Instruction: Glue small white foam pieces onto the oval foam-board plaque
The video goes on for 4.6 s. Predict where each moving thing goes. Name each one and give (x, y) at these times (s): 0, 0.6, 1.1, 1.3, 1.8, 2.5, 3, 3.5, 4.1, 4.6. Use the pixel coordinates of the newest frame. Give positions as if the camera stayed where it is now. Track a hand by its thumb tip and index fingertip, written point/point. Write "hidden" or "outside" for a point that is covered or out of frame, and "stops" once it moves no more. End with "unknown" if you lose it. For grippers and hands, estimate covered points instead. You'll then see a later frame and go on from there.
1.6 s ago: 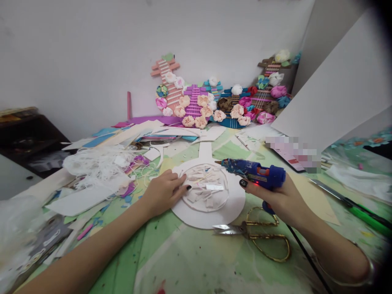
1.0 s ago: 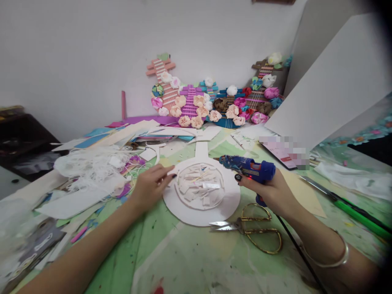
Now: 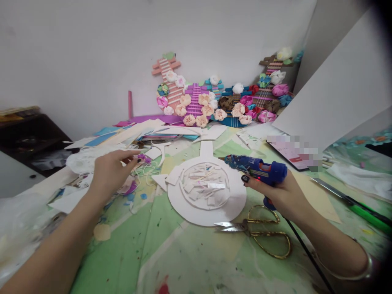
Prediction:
blue hot glue gun: (260, 171) (249, 184) (242, 189) (243, 189) (244, 189) (244, 190) (246, 192) (275, 163) stops
small white foam piece: (137, 158) (197, 177) (198, 182) (198, 182) (198, 181) (198, 186) (197, 184) (207, 189) (206, 200) (206, 200)
left hand: (138, 159)/(139, 154) (194, 178)/(194, 173) (202, 188)/(200, 178) (201, 187)/(199, 179) (201, 186)/(197, 180) (201, 190)/(194, 180) (200, 189)/(194, 180) (205, 192)/(204, 188) (202, 204)/(207, 201) (203, 204)/(210, 200)
right hand: (244, 177)/(238, 165) (237, 197)/(236, 194) (234, 203)/(236, 203) (234, 203)/(235, 203) (234, 205)/(236, 203) (236, 205)/(240, 206) (237, 206)/(241, 206) (257, 169)/(258, 174) (259, 169)/(254, 167) (257, 170)/(253, 169)

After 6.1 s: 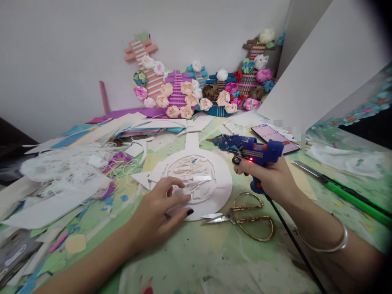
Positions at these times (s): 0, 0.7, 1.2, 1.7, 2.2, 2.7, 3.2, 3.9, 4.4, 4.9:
blue hot glue gun: (252, 150) (265, 143) (256, 153) (238, 168) (233, 170) (233, 168) (243, 157) (243, 159) (244, 158) (250, 151)
small white foam piece: hidden hidden (196, 171) (186, 168) (189, 165) (189, 164) (172, 162) (185, 162) hidden hidden
left hand: (184, 206)/(191, 200) (222, 183)/(218, 186) (196, 168)/(194, 171) (190, 168)/(190, 163) (192, 169)/(187, 162) (192, 169)/(187, 162) (173, 164)/(172, 160) (183, 170)/(187, 171) (179, 168)/(187, 169) (134, 154)/(139, 150)
right hand: (234, 160)/(234, 161) (241, 154)/(246, 154) (234, 166)/(232, 164) (223, 183)/(216, 174) (222, 187)/(220, 182) (222, 184)/(218, 178) (228, 172)/(227, 169) (228, 173)/(228, 173) (228, 172)/(232, 173) unknown

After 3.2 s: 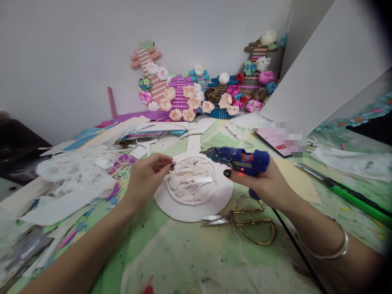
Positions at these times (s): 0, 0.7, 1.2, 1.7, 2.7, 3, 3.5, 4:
blue hot glue gun: (240, 159) (239, 161) (240, 160) (247, 154) (260, 143) (243, 149) (240, 153) (236, 158)
small white foam piece: (173, 164) (186, 164) hidden hidden hidden hidden hidden hidden
curved white foam strip: (148, 149) (148, 149) (148, 149) (148, 149) (146, 152) (157, 151) (161, 154) (161, 154)
left hand: (175, 166)/(174, 162) (185, 171)/(188, 173) (181, 170)/(189, 171) (137, 156)/(143, 152) (151, 165)/(150, 162) (142, 162)/(145, 163) (145, 144)/(148, 143) (138, 140)/(141, 141)

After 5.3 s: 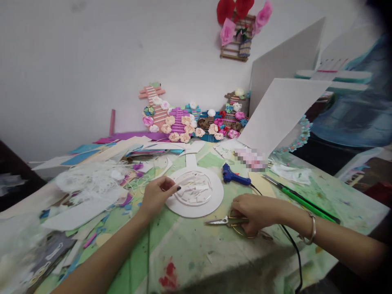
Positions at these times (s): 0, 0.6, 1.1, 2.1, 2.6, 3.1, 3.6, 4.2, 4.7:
gold-handled scissors: hidden (223, 202) (209, 192) (212, 194) (206, 197) (203, 196) (203, 197) (205, 202) (203, 205)
short white foam strip: (178, 185) (182, 185) (190, 190) (187, 189) (188, 188) (186, 191) (186, 189) (185, 186) (187, 192)
left hand: (179, 186)/(174, 188) (181, 187)/(179, 188) (187, 192)/(187, 197) (184, 189)/(185, 194) (183, 188)/(182, 192) (186, 192)/(187, 193) (186, 193)/(187, 195) (182, 188)/(185, 189) (187, 193)/(188, 200)

